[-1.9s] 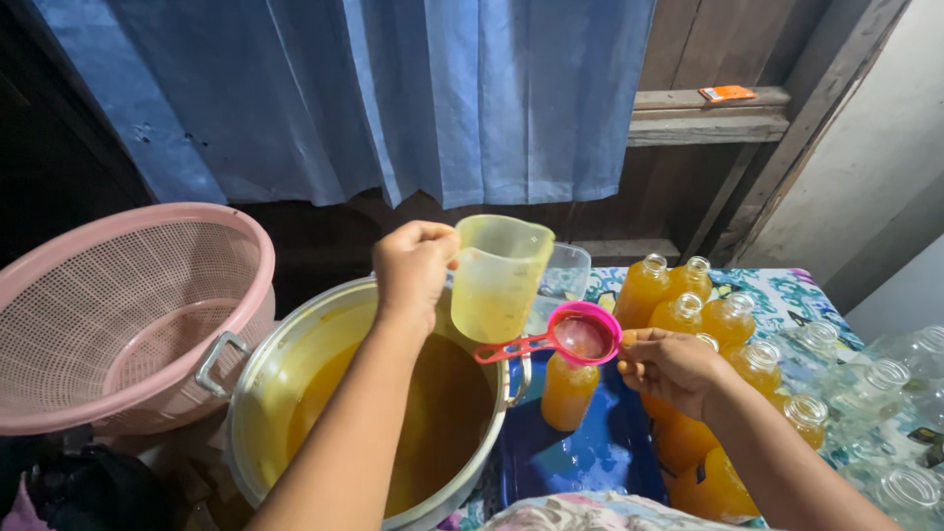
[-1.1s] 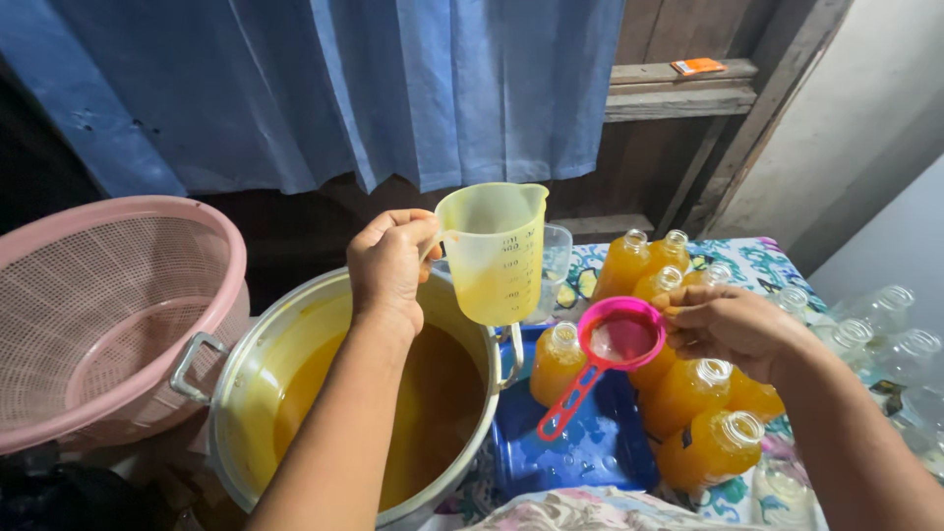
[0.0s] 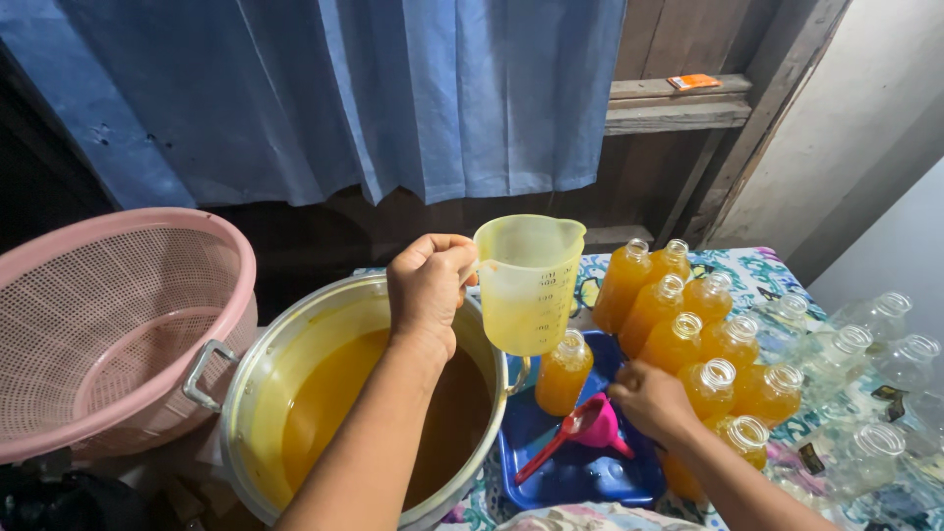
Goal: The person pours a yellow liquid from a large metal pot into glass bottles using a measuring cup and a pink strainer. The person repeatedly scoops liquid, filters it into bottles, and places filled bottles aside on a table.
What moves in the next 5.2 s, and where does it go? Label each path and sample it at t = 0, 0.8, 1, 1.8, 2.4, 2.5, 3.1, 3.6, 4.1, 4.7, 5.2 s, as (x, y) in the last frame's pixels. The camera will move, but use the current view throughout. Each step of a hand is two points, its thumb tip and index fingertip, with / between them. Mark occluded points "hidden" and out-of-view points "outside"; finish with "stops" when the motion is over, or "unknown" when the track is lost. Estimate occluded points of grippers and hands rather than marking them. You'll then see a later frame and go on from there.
translucent measuring cup: (528, 283) (515, 287) (521, 279) (629, 290) (660, 305) (662, 306) (669, 309) (667, 312) (666, 312) (675, 311) (674, 297)
glass bottle of yellow liquid: (563, 373) (556, 378) (560, 369) (865, 354) (870, 430) (865, 438) (813, 467) (797, 466) stops
left hand: (471, 250)/(473, 250) (458, 260)/(460, 258) (464, 251)/(466, 249) (575, 251)/(574, 251) (608, 264)/(610, 262) (610, 265)/(613, 264) (620, 266)/(621, 266) (618, 271)/(619, 271) (618, 271)/(620, 270) (624, 267)/(627, 268) (623, 259)/(627, 259)
right hand: (611, 388)/(620, 374) (555, 357)/(556, 326) (562, 346)/(566, 316) (886, 304)/(913, 263) (882, 397)/(897, 364) (880, 405)/(887, 372) (813, 450)/(818, 418) (789, 440)/(803, 416) (788, 430)/(804, 415) (850, 415)/(870, 402) (820, 353)/(848, 319)

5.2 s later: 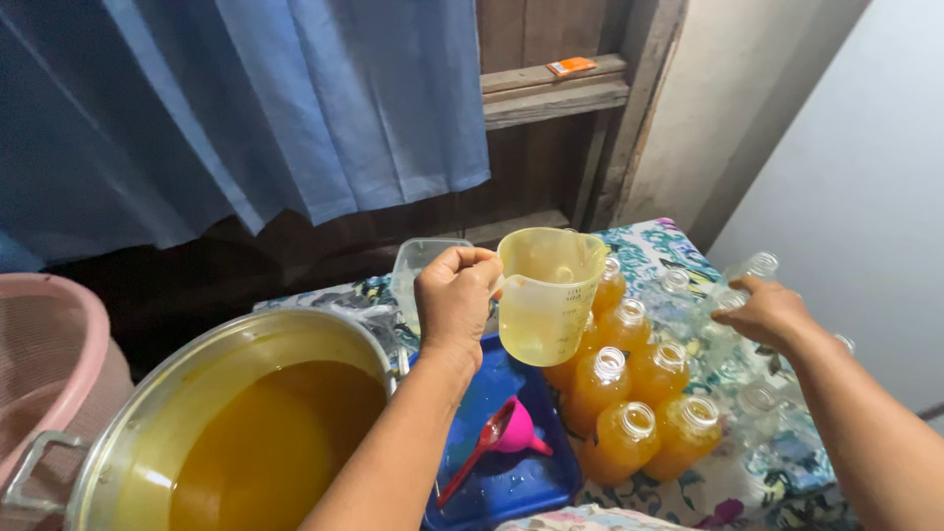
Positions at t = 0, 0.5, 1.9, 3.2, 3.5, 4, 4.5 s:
translucent measuring cup: (547, 295) (502, 285) (323, 327) (316, 313) (316, 314) (302, 319) (249, 372)
pink funnel with nested strainer: (509, 428) (509, 428) (502, 437) (459, 315) (454, 330) (445, 331) (453, 331)
clear glass bottle: (764, 327) (744, 285) (455, 392) stops
left hand: (495, 263)/(498, 262) (448, 258)/(448, 258) (259, 317)/(260, 315) (251, 308)/(251, 305) (253, 309)/(254, 305) (244, 314)/(238, 310) (202, 362)/(194, 363)
right hand: (712, 316)/(733, 279) (745, 247)/(779, 222) (513, 425)/(513, 390) (480, 343)/(476, 327) (457, 368)/(459, 352) (451, 359)/(441, 342) (333, 514)/(316, 512)

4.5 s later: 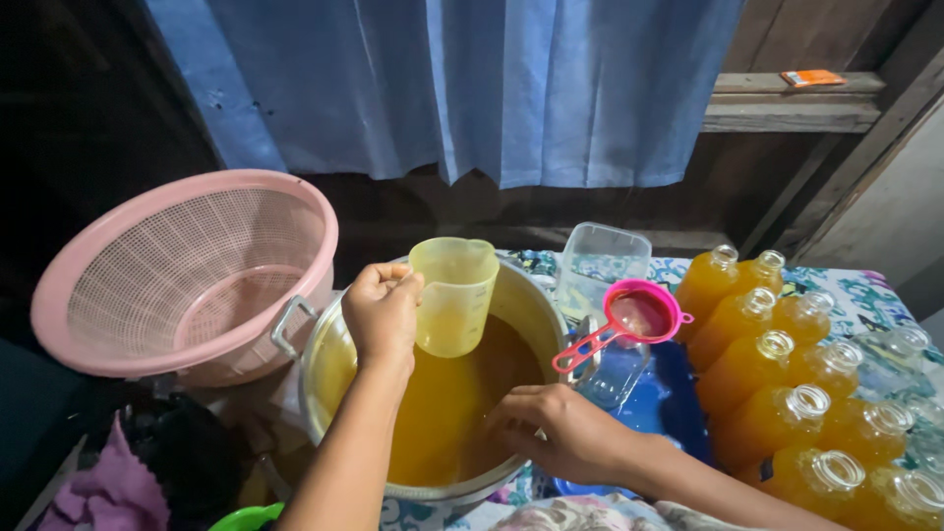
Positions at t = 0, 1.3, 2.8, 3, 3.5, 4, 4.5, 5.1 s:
translucent measuring cup: (451, 295) (395, 365) (435, 387) (442, 378) (468, 321) (527, 295) (549, 287) (569, 290)
left hand: (419, 276)/(413, 275) (420, 361)/(427, 343) (425, 362)/(418, 363) (423, 355)/(419, 356) (434, 295)/(435, 295) (494, 261)/(492, 260) (530, 243)/(526, 243) (565, 242)/(566, 241)
right hand: (512, 437)/(496, 430) (496, 430)/(502, 426) (502, 421)/(504, 418) (501, 422)/(502, 417) (619, 336)/(619, 319) (678, 323)/(675, 322) stops

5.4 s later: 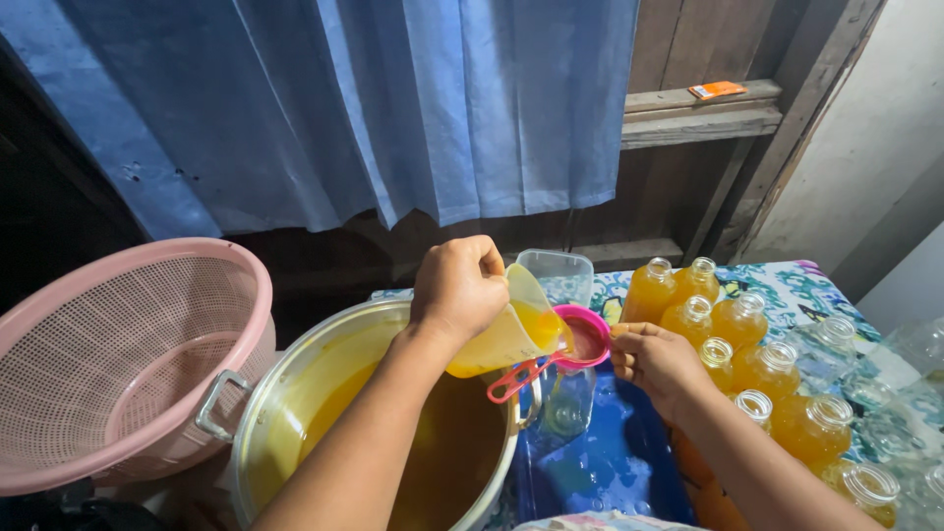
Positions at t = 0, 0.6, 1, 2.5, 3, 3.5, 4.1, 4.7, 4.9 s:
translucent measuring cup: (504, 322) (509, 323) (508, 321) (511, 316) (512, 310) stops
left hand: (490, 276)/(495, 275) (495, 276)/(500, 274) (498, 274)/(503, 274) (511, 271)/(518, 271) (520, 274)/(526, 271) (527, 272)/(534, 270) (538, 276)/(541, 270) (544, 274)/(550, 272) (548, 275)/(554, 275)

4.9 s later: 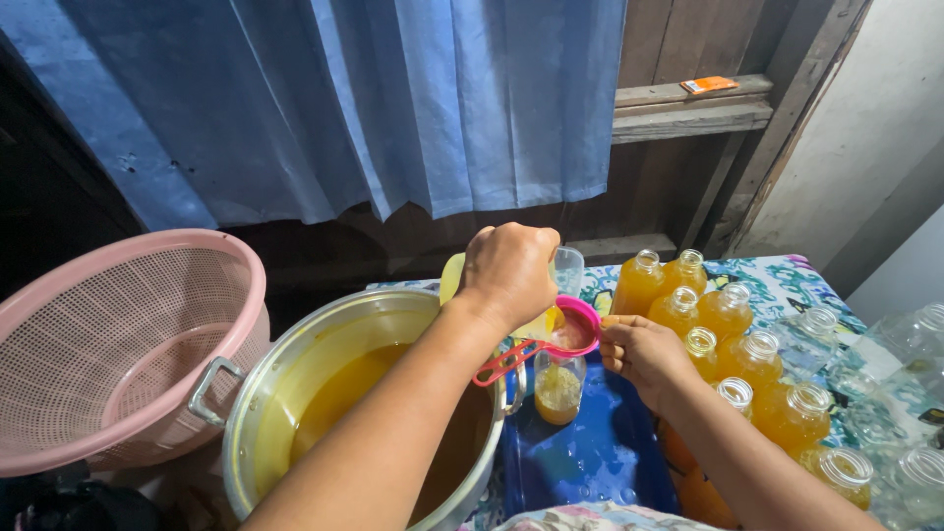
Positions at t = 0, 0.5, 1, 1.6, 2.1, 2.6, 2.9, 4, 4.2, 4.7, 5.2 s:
translucent measuring cup: (504, 295) (508, 290) (512, 281) (524, 277) (391, 353) (338, 395) (340, 406) (409, 410) (408, 379) (447, 320) (483, 309)
left hand: (539, 266)/(545, 265) (550, 271)/(559, 270) (567, 286)/(583, 285) (516, 249)/(512, 246) (368, 327)/(361, 323) (362, 404)/(368, 391) (367, 417)/(376, 404) (370, 397)/(377, 392) (371, 366)/(375, 362) (419, 284)/(421, 280) (473, 262)/(478, 259)

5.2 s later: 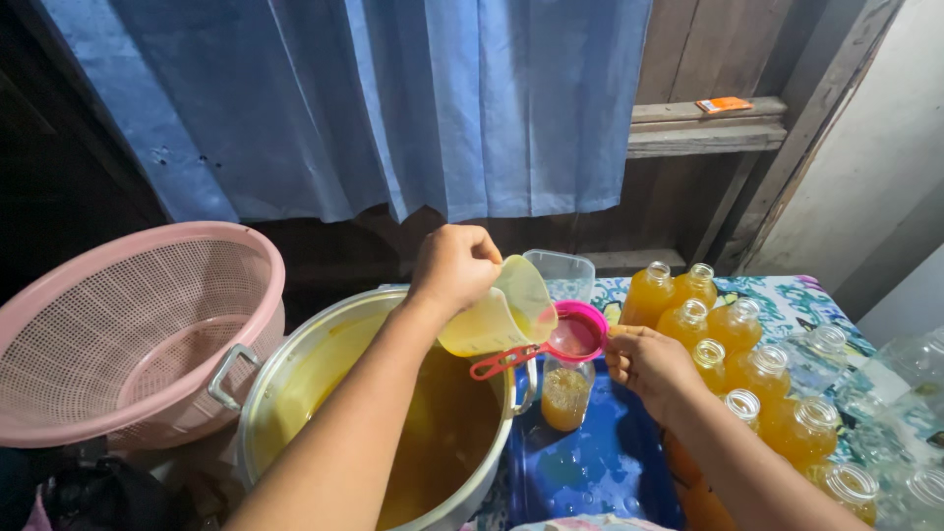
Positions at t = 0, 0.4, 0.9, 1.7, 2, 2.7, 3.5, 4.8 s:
translucent measuring cup: (499, 308) (505, 310) (508, 307) (506, 303) (507, 300) (518, 294) (531, 279) (344, 411)
left hand: (491, 263)/(496, 260) (511, 266)/(516, 267) (522, 270)/(532, 266) (530, 274)/(539, 269) (534, 273)/(544, 270) (556, 287)/(559, 279) (575, 301)/(589, 303) (366, 411)/(373, 388)

